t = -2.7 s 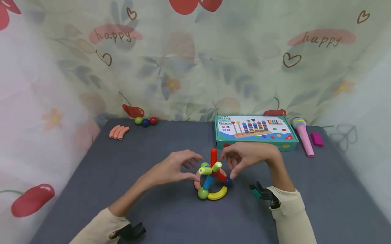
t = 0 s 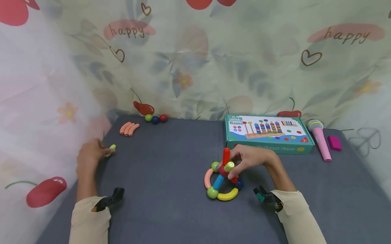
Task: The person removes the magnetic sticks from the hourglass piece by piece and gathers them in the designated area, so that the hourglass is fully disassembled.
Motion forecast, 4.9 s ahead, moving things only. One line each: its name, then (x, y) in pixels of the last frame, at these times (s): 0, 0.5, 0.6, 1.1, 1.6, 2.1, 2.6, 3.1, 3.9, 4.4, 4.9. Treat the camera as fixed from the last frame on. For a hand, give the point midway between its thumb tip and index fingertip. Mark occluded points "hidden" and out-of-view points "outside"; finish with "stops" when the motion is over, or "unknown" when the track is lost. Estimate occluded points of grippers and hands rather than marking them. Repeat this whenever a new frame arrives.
red magnetic stick: (226, 156) (227, 155) (228, 154) (226, 155) (222, 156) (183, 132) (117, 138) (113, 151) (112, 151) (115, 148) (115, 148)

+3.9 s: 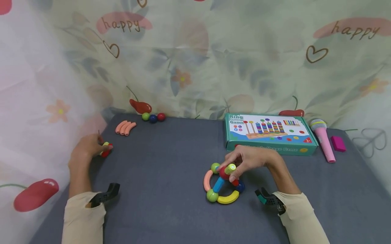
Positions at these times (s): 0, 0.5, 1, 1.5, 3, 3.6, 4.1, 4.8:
lime green magnetic stick: (230, 169) (230, 169) (231, 168) (223, 160) (111, 151) stops
left hand: (111, 143) (205, 155) (229, 171) (225, 163) (111, 154) (175, 153) (231, 176) (225, 172)
right hand: (223, 173) (223, 173) (228, 176) (228, 175) (235, 185) stops

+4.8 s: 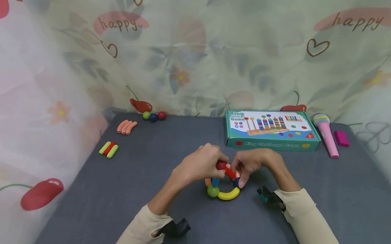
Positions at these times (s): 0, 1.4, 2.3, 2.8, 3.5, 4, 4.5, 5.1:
red magnetic ball: (222, 165) (228, 170) hidden hidden (168, 113) (171, 115) (169, 116) (166, 120)
left hand: (225, 170) (234, 173) (232, 174) (209, 148) (172, 113) (174, 114) (170, 114) (163, 119)

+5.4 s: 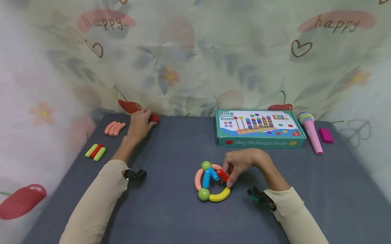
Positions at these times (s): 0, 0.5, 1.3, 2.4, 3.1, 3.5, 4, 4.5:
blue magnetic stick: (214, 174) (214, 174) (214, 174) (209, 162) (142, 140) (113, 152) (105, 154) hidden
left hand: (157, 119) (155, 113) (190, 142) (210, 161) (145, 143) (113, 155) (104, 159) (130, 152)

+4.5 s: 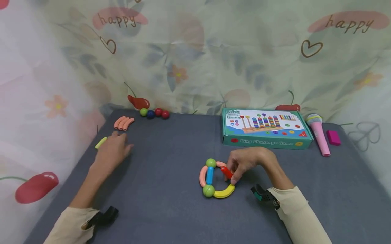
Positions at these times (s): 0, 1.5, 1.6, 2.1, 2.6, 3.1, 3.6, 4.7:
blue magnetic stick: (210, 176) (208, 173) (204, 170) (169, 144) (128, 147) (119, 150) stops
left hand: (138, 146) (209, 176) (205, 173) (169, 148) (129, 150) (119, 155) (119, 156) (207, 169)

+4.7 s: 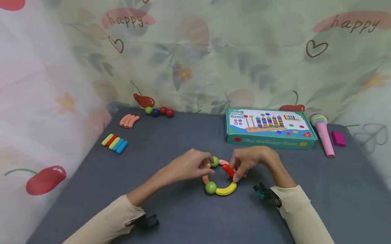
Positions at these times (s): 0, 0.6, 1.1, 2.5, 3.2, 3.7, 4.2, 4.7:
red magnetic stick: (229, 170) (230, 170) (230, 170) (126, 151) (131, 146) (125, 150) stops
green magnetic ball: (211, 188) (211, 188) (211, 188) (211, 188) (211, 188) (225, 180) (235, 179) (235, 180)
dark blue magnetic ball: hidden (237, 178) (237, 178) (237, 178) (236, 179) (233, 158) hidden hidden
yellow curved magnetic stick: (227, 190) (227, 190) (227, 190) (227, 190) (227, 190) (236, 173) (240, 173) hidden
pink curved magnetic stick: (205, 179) (205, 179) (205, 179) (205, 179) (205, 179) (208, 173) (215, 175) (216, 174)
pink curved magnetic stick: (224, 162) (224, 162) (224, 162) (224, 162) (224, 162) (220, 154) (215, 156) (214, 156)
left hand: (210, 166) (231, 172) (231, 172) (126, 152) (140, 149) (215, 157) (212, 163) (211, 163)
right hand: (233, 178) (236, 178) (237, 178) (234, 178) (234, 178) (230, 162) (218, 167) (220, 170)

